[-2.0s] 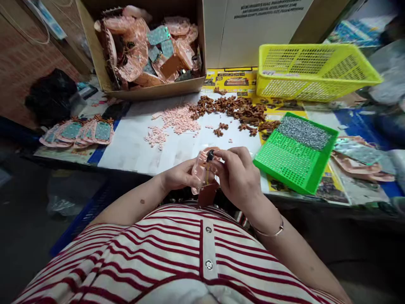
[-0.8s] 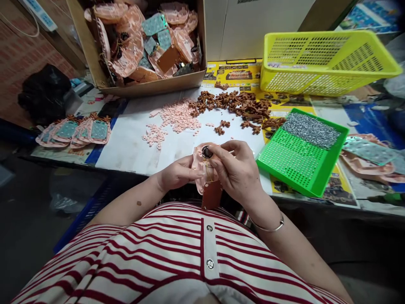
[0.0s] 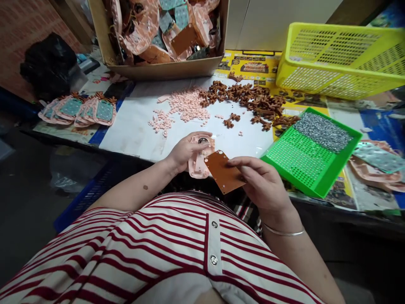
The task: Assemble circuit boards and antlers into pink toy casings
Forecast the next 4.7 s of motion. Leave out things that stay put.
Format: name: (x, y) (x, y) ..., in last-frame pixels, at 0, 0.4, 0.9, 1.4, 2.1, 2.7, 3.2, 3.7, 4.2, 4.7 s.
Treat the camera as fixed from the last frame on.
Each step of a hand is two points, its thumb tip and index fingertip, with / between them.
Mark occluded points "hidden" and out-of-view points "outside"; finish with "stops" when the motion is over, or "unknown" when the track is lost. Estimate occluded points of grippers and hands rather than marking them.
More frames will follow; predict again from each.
pink toy casing: (200, 160) (204, 170) (205, 175) stops
green and brown circuit board: (225, 171) (236, 147) (230, 144) (237, 150) (236, 154) (231, 149) (231, 149) (227, 147) (224, 144) (223, 147)
left hand: (211, 145)/(211, 135) (209, 142)/(218, 151) (222, 166)/(218, 152) (215, 167)/(216, 149) (209, 166)/(213, 147) (214, 169)/(215, 147) (211, 168)/(216, 146) (215, 164)/(217, 150) (213, 164)/(215, 154) (210, 162)/(213, 157)
right hand: (240, 172)/(229, 163) (235, 147)/(239, 154) (234, 138)/(235, 150) (242, 145)/(242, 148) (233, 158)/(245, 149) (225, 153)/(233, 148) (227, 154)/(234, 149) unknown

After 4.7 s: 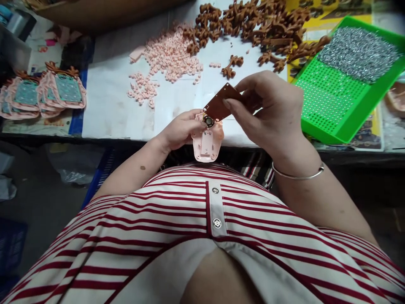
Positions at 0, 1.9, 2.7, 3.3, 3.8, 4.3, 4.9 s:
green and brown circuit board: (223, 103) hidden (216, 131) (217, 131) (222, 131) (220, 132) (215, 132)
left hand: (210, 127)/(213, 120) (213, 128)/(218, 118) (210, 128)/(218, 119) (210, 118)/(217, 116) (212, 113)/(217, 115) (214, 121)/(215, 114) (213, 120)/(213, 116)

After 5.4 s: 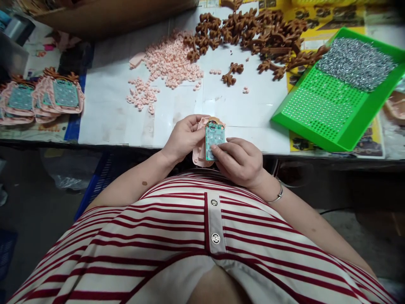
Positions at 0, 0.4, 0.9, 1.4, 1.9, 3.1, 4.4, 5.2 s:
pink toy casing: (202, 144) (202, 144) (202, 143) (202, 143) (203, 144) (206, 143) (208, 134) (216, 124)
green and brown circuit board: (215, 141) (214, 142) (214, 142) (214, 142) (213, 143) (211, 143) (209, 136) (217, 123)
left hand: (213, 128)/(211, 121) (214, 128)/(212, 121) (214, 127)/(212, 121) (214, 126)/(211, 120) (214, 129)/(214, 123) (219, 131)/(216, 121) (218, 134)/(217, 114) (230, 122)/(225, 112)
right hand: (216, 154)/(208, 150) (214, 155)/(206, 153) (214, 155)/(208, 150) (212, 156)/(208, 151) (207, 159)/(205, 152) (219, 122)/(218, 124) (201, 152)/(211, 114) (222, 131)/(229, 96)

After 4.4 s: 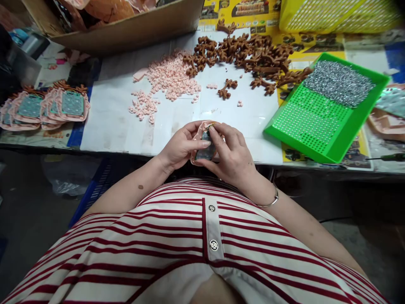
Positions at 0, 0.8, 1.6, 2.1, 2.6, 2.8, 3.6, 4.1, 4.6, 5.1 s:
pink toy casing: (204, 144) (212, 135) (235, 135) (267, 148) (265, 147) (267, 147) (266, 149) (263, 149) (263, 149) hidden
green and brown circuit board: (205, 146) (213, 134) (235, 135) (268, 148) (266, 148) (267, 147) (267, 149) (264, 149) (264, 149) hidden
left hand: (212, 145)/(213, 126) (224, 134)/(220, 124) (251, 137)/(244, 127) (286, 152)/(279, 142) (287, 149)/(275, 142) (287, 149)/(276, 141) (283, 150)/(279, 141) (278, 151)/(278, 141) (279, 151)/(276, 142) (248, 162)/(274, 148)
right hand: (197, 161)/(207, 126) (218, 141)/(223, 110) (304, 149)/outside outside outside outside unknown

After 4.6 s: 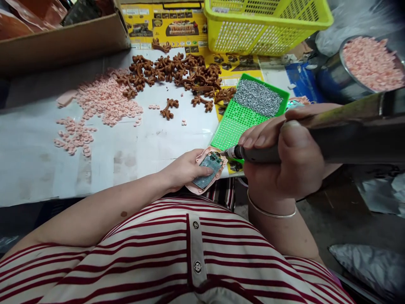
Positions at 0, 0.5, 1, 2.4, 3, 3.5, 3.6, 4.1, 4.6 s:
pink toy casing: (206, 171) hidden hidden (196, 180) (196, 180) (194, 178) (194, 175) (196, 171) (196, 170)
green and brown circuit board: (208, 171) hidden hidden (197, 179) (197, 179) (194, 177) (194, 174) (196, 171) (196, 170)
grey electric screwdriver: (332, 137) hidden hidden (278, 175) (267, 167) (296, 165) (317, 162) (339, 138) (333, 136)
left hand: (218, 173)/(217, 161) (193, 188)/(214, 170) (191, 196)/(213, 176) (207, 183)/(210, 176) (206, 183)/(209, 175) (205, 181)/(209, 174) (204, 177)/(207, 169) (206, 173)/(206, 163) (207, 172)/(206, 162)

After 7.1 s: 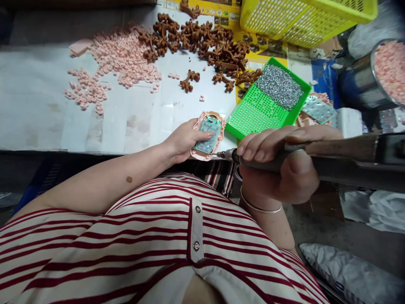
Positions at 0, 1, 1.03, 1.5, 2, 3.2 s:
pink toy casing: (208, 136) (207, 140) (207, 139) (197, 136) (194, 137) (143, 92)
green and brown circuit board: (208, 136) (208, 139) (208, 138) (198, 135) (195, 134) (142, 91)
grey electric screwdriver: (323, 162) (398, 167) (394, 159) outside outside hidden
left hand: (218, 136)/(219, 129) (219, 140)/(220, 131) (220, 140)/(220, 130) (210, 139)/(209, 121) (203, 138)/(205, 121) (144, 83)/(158, 81)
right hand: (293, 154)/(295, 149) (281, 147)/(285, 137) (282, 144)/(284, 134) unknown

